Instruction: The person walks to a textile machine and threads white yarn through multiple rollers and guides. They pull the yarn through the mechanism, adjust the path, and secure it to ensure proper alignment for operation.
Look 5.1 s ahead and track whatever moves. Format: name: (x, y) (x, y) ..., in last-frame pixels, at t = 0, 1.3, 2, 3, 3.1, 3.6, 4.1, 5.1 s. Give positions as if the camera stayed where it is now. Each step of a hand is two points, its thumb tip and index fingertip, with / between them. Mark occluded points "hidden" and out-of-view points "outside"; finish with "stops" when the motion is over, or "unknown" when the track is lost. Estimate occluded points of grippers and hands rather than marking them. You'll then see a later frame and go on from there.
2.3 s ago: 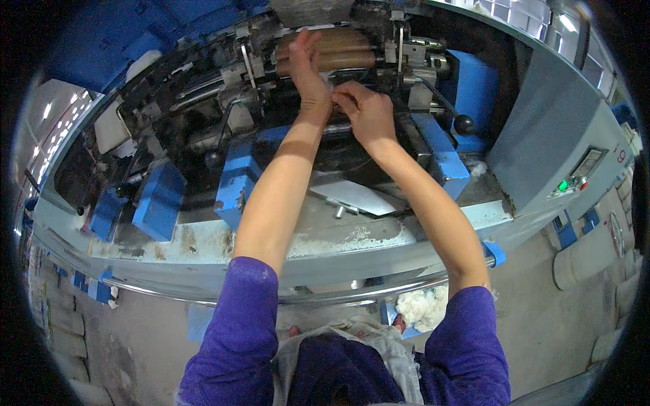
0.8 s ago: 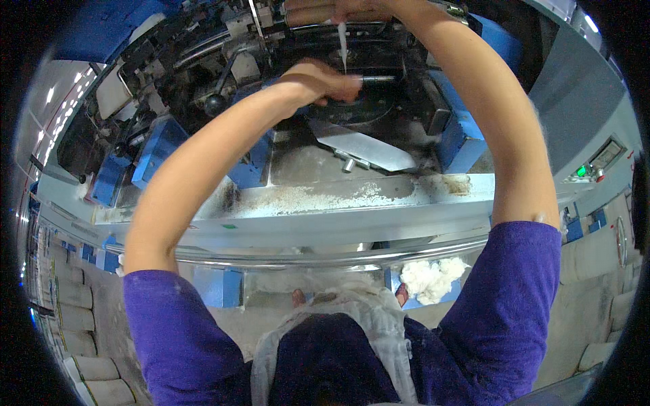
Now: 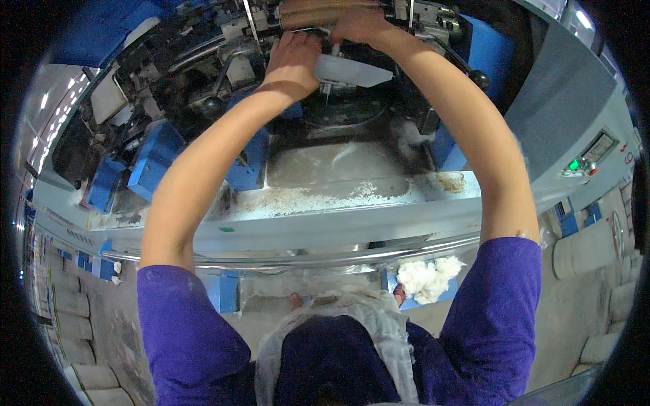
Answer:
silver metal funnel guide plate: (345, 71) (327, 24) (339, 19) (339, 32) (343, 37) (334, 36) (345, 33) (331, 41)
white cotton fiber strand: (335, 49) (341, 47) hidden (333, 28) stops
left hand: (309, 73)/(313, 48) (309, 19)/(312, 9) (310, 34)/(306, 10) (304, 44)/(315, 22) (306, 43)/(320, 24) (297, 52)/(291, 19) (228, 280)/(206, 255) (206, 268)/(209, 244)
right hand: (307, 29)/(291, 16) (340, 45)/(345, 40) (345, 45)/(343, 39) (373, 21)/(371, 30) (376, 26)/(372, 32) (377, 30)/(373, 30) (382, 48)/(387, 35) (377, 31)/(379, 29)

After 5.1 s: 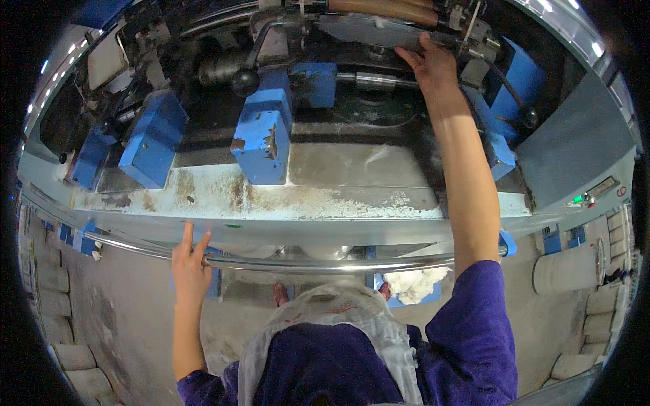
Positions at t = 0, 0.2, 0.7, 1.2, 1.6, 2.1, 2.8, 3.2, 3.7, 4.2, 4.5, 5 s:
silver metal funnel guide plate: (372, 32) (372, 33) (403, 160) (400, 138) (380, 164) stops
white cotton fiber strand: (380, 23) (380, 23) (370, 85) (312, 78) (316, 141) (395, 131) (377, 99) (375, 90) (375, 46) (371, 58) stops
left hand: (201, 261)/(206, 236) (209, 265)/(212, 240) (348, 183)/(380, 166) (191, 40)/(203, 25) (106, 197)/(161, 277) (355, 126)/(362, 141) (387, 119)/(389, 125) (386, 100)/(392, 111) (365, 182)/(378, 164) (425, 211)/(433, 164) (432, 148)/(413, 131) (413, 223)/(417, 210)
right hand: (422, 33)/(421, 31) (424, 32)/(424, 31) (434, 141)/(425, 134) (451, 102)/(439, 113) (418, 109)/(427, 97) (393, 132)/(382, 128) (379, 48)/(375, 41) (421, 143)/(403, 115) (384, 84)/(353, 64) (434, 300)/(427, 287) (411, 294)/(405, 281) (466, 169)/(465, 157)

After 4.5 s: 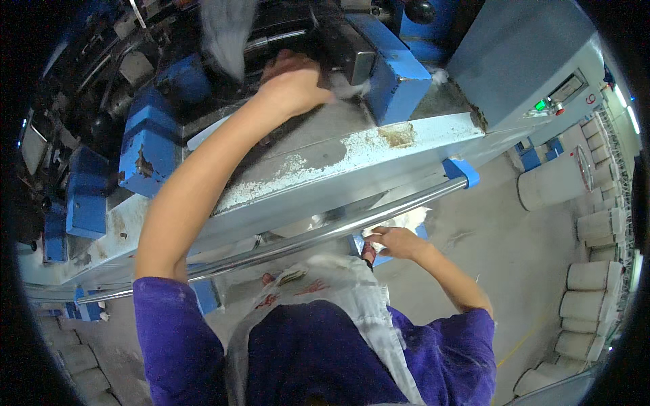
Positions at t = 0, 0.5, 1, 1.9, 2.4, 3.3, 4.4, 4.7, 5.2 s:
white cotton fiber strand: (229, 32) (229, 32) (229, 32) (229, 32) (225, 6) outside outside (233, 4) (233, 19)
steel roller shaft: (259, 45) (259, 45) (259, 45) (281, 65) (247, 69) stops
left hand: (333, 93)/(310, 84) (320, 186)/(318, 170) (231, 177)/(234, 162) (306, 61)/(310, 55) (246, 61)/(258, 45) outside outside (220, 21)/(241, 24) (238, 49)/(247, 54)
right hand: (381, 252)/(371, 240) (357, 104)/(349, 90) (342, 69)/(341, 64) (348, 2)/outside (300, 30)/(302, 21) (231, 9)/outside (241, 16)/(239, 9) (245, 29)/(249, 21) (227, 14)/(243, 16)

